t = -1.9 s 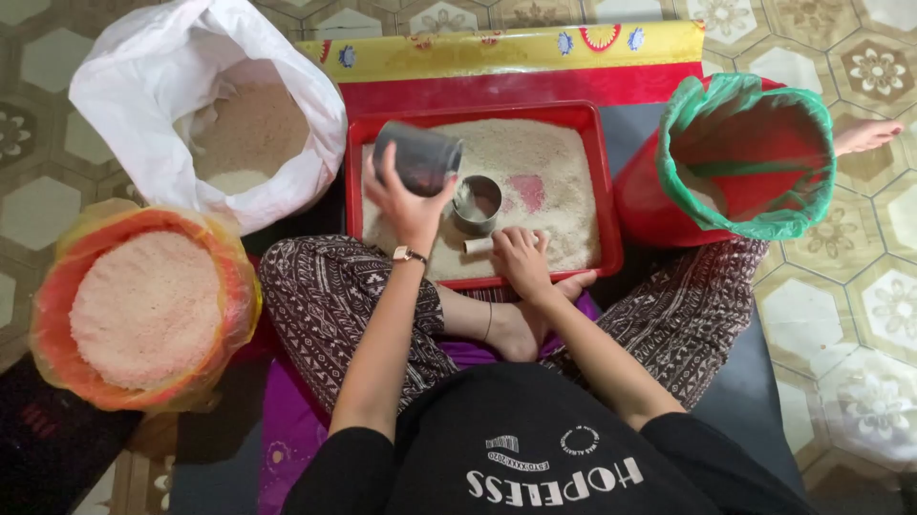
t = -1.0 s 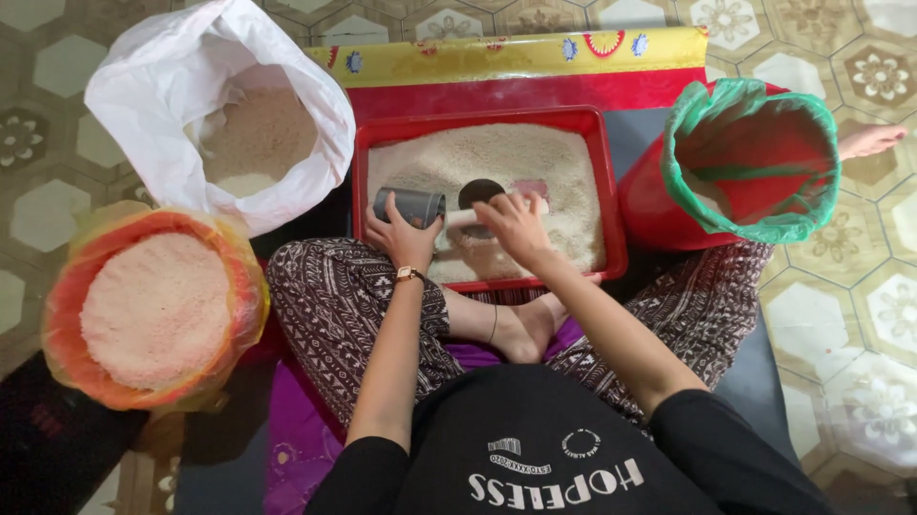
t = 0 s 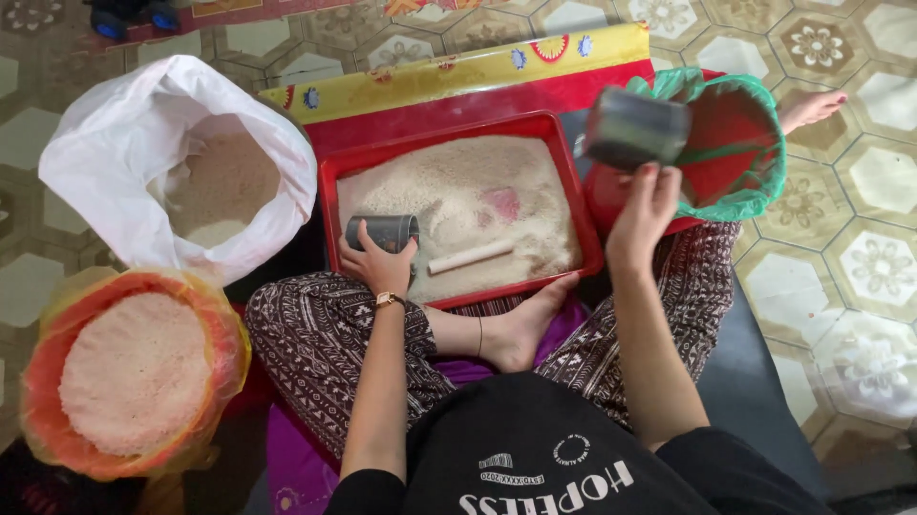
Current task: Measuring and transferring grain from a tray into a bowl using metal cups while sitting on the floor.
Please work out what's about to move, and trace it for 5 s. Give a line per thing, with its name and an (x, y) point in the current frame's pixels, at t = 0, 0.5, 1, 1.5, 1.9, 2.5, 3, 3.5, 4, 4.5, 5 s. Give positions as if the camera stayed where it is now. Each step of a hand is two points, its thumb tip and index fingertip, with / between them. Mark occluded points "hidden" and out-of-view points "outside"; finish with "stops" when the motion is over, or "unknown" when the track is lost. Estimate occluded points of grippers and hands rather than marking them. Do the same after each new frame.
large dark gray metal cup: (383, 235) (380, 229) (405, 211) (394, 230) (386, 211) (410, 182) (404, 187) (370, 242) stops
small shiny steel cup: (635, 129) (561, 143) (464, 213) (488, 196) (454, 219) (454, 219) (454, 219) (454, 219) (454, 219) (478, 193) (672, 124)
white leveling stick: (471, 256) (471, 256) (471, 256) (471, 256) (471, 256) (471, 256) (471, 256) (466, 192) (455, 249) (458, 260) (458, 260)
left hand: (415, 241)/(363, 220) (417, 237)/(362, 216) (437, 218)/(386, 201) (382, 230)/(355, 244) (421, 218)/(353, 205) (447, 205)/(392, 169) (442, 207)/(386, 176) (406, 246)/(356, 227) stops
right hand: (655, 166)/(642, 176) (597, 158)/(587, 164) (482, 216)/(480, 220) (497, 211)/(495, 211) (453, 259)/(449, 245) (456, 272)/(451, 256) (455, 274)/(451, 256) (458, 197)/(459, 189) (454, 259)/(446, 240) (491, 218)/(484, 211) (699, 157)/(681, 155)

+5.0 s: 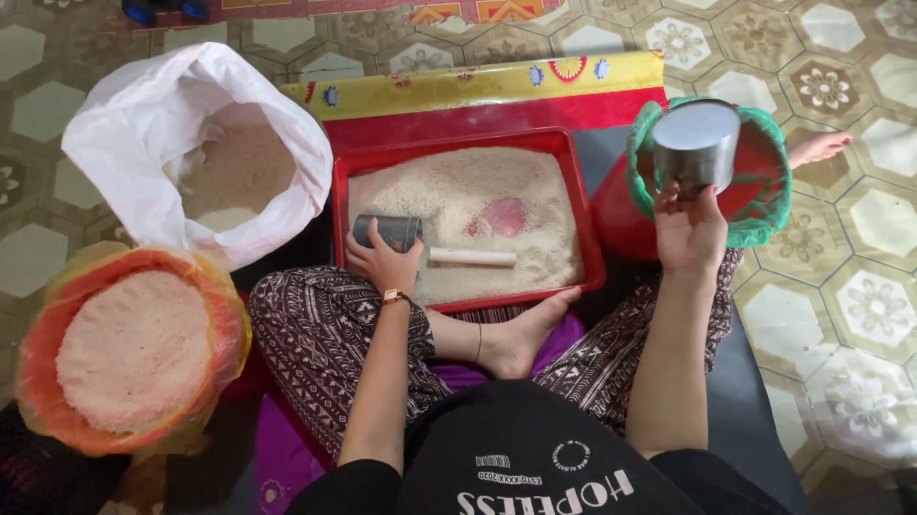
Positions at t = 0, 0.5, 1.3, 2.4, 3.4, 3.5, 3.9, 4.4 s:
large dark gray metal cup: (387, 233) (384, 217) (414, 215) (433, 183) (386, 234) stops
small shiny steel cup: (695, 146) (539, 190) (475, 228) (462, 226) stops
white leveling stick: (471, 257) (471, 257) (471, 257) (471, 257) (469, 197) (470, 195) (475, 239) (469, 264)
left hand: (419, 242)/(376, 219) (419, 226)/(369, 206) (442, 224)/(398, 202) (458, 215)/(423, 167) (424, 243)/(374, 223) stops
right hand: (717, 181)/(699, 177) (556, 206)/(554, 200) (492, 230)/(487, 228) (483, 261)/(487, 246) (454, 211)/(460, 192) (456, 203)/(457, 193) (464, 248)/(460, 236) (470, 255)/(467, 252)

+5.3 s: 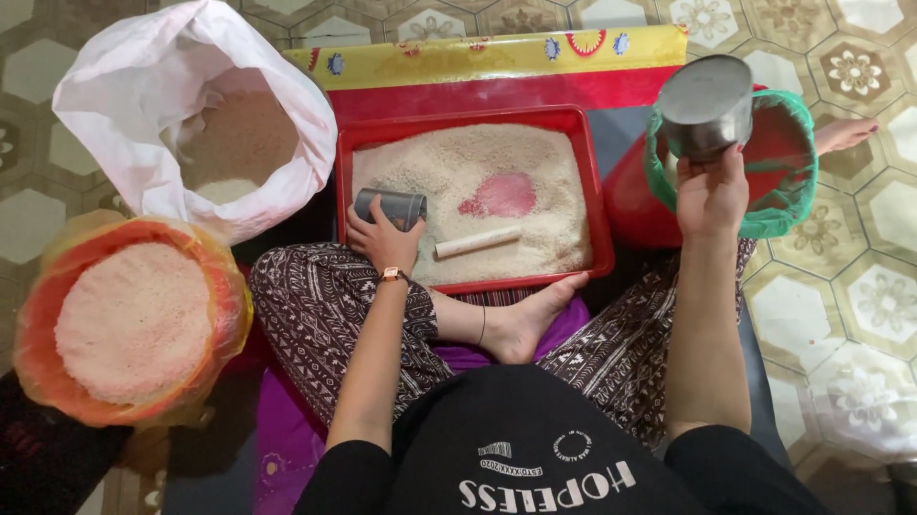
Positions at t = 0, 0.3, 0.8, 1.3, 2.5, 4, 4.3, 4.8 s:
large dark gray metal cup: (390, 209) (391, 208) (401, 201) (398, 198) (430, 176) (378, 212) stops
small shiny steel cup: (705, 107) (658, 112) (487, 190) (495, 187) (457, 208) stops
white leveling stick: (477, 242) (477, 242) (477, 242) (477, 242) (477, 242) (469, 181) (471, 219) (462, 245)
left hand: (421, 220)/(378, 195) (428, 219)/(381, 195) (436, 218)/(388, 190) (394, 197)/(361, 204) (461, 206)/(420, 176) (413, 222)/(372, 202) stops
right hand: (747, 137)/(727, 141) (699, 140)/(685, 125) (501, 194)/(499, 194) (510, 185)/(510, 190) (468, 253)/(474, 232) (462, 186)/(462, 175) (471, 227)/(464, 211) (466, 243)/(462, 231)

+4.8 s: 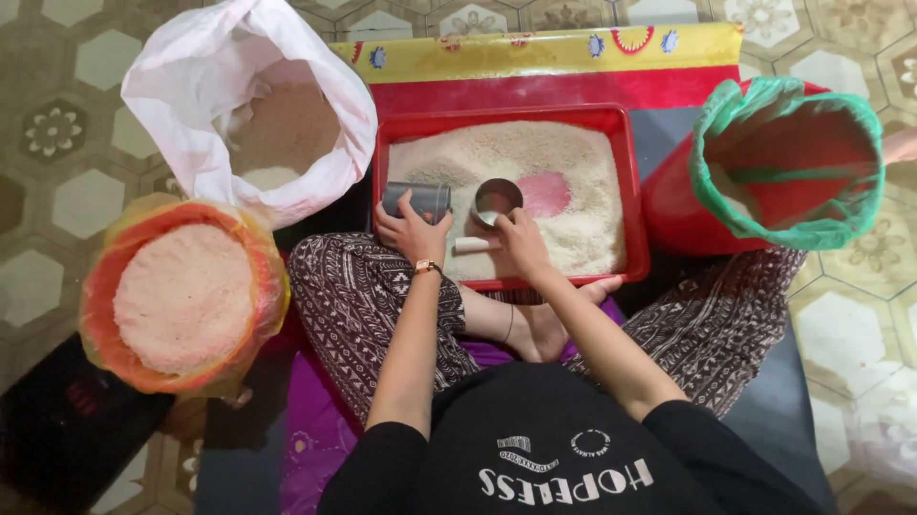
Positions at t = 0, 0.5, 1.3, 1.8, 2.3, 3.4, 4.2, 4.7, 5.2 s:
large dark gray metal cup: (415, 202) (416, 204) (418, 200) (421, 195) (431, 187) (440, 197) (469, 165) (425, 177) (422, 201)
small shiny steel cup: (497, 205) (573, 167) (755, 145) (591, 139) (525, 156) (508, 196) stops
white leveling stick: (491, 243) (491, 243) (491, 243) (491, 243) (491, 243) (491, 243) (491, 243) (508, 240) (509, 173)
left hand: (451, 216)/(410, 192) (454, 215)/(411, 194) (453, 214)/(414, 190) (462, 207)/(417, 181) (462, 208)/(426, 174) (434, 197)/(403, 199) (492, 203)/(460, 156) (456, 199)/(403, 163) (451, 219)/(397, 187)
right hand: (500, 239)/(497, 226) (577, 205)/(574, 193) (795, 185)/(763, 173) (569, 161)/(581, 157) (538, 155)/(532, 162) (506, 224)/(509, 222) (493, 248)/(497, 234) (503, 249)/(500, 231) (501, 175)/(506, 171)

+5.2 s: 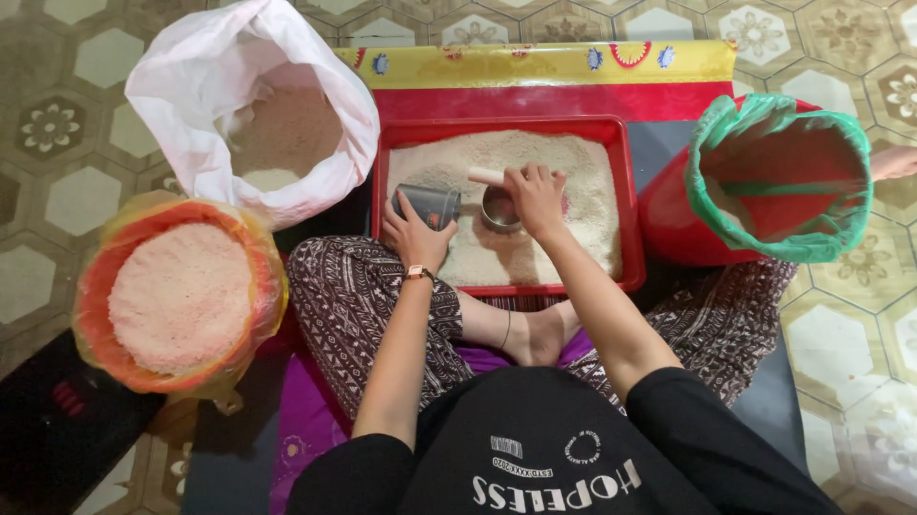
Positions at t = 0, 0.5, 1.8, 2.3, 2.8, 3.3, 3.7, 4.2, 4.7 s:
large dark gray metal cup: (426, 206) (428, 207) (428, 209) (430, 200) (431, 191) (439, 180) (469, 171) (504, 161) (435, 172)
small shiny steel cup: (502, 207) (502, 207) (747, 146) (529, 205) (530, 192) (509, 209) (524, 207) stops
white leveling stick: (513, 180) (502, 249) (503, 250) (503, 250) (503, 250) (503, 250) (503, 250) (503, 250) (524, 211)
left hand: (454, 225)/(400, 191) (455, 225)/(403, 191) (457, 226)/(404, 192) (462, 216)/(408, 185) (422, 195)/(395, 202) (452, 195)/(398, 179) (495, 204)/(444, 164) (521, 205)/(495, 155) (460, 190)/(402, 167)
right hand: (505, 182)/(510, 178) (507, 241)/(503, 215) (786, 177)/(757, 175) (537, 213)/(534, 216) (534, 204)/(531, 207) (494, 245)/(499, 234) (502, 259)/(505, 242) (503, 259)/(507, 244) (531, 226)/(530, 203)

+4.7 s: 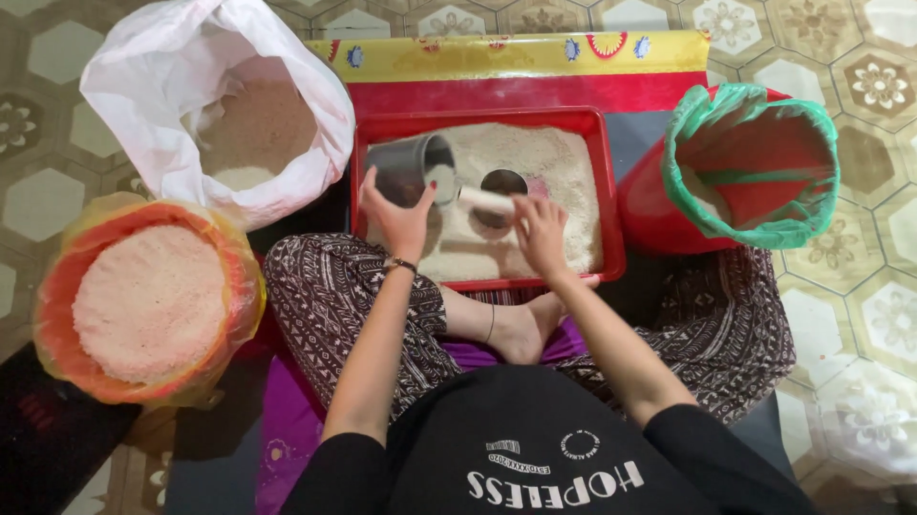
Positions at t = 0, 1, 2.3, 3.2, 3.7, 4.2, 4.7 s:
large dark gray metal cup: (411, 169) (408, 206) (406, 200) (427, 205) (421, 181) (441, 177) (398, 201)
small shiny steel cup: (502, 196) (507, 212) (575, 174) (519, 188) (480, 211) stops
white leveling stick: (504, 205) (485, 247) (485, 247) (485, 247) (485, 247) (485, 247) (499, 215)
left hand: (437, 186)/(377, 165) (443, 224)/(387, 193) (443, 217)/(385, 188) (422, 203)/(387, 208) (456, 205)/(399, 171) (468, 213)/(428, 169) (433, 220)/(378, 191)
right hand: (511, 220)/(510, 197) (505, 240)/(507, 232) (597, 188)/(594, 185) (516, 207)/(520, 208) (481, 247)/(493, 236) (482, 259)/(488, 242) (492, 225)/(501, 209)

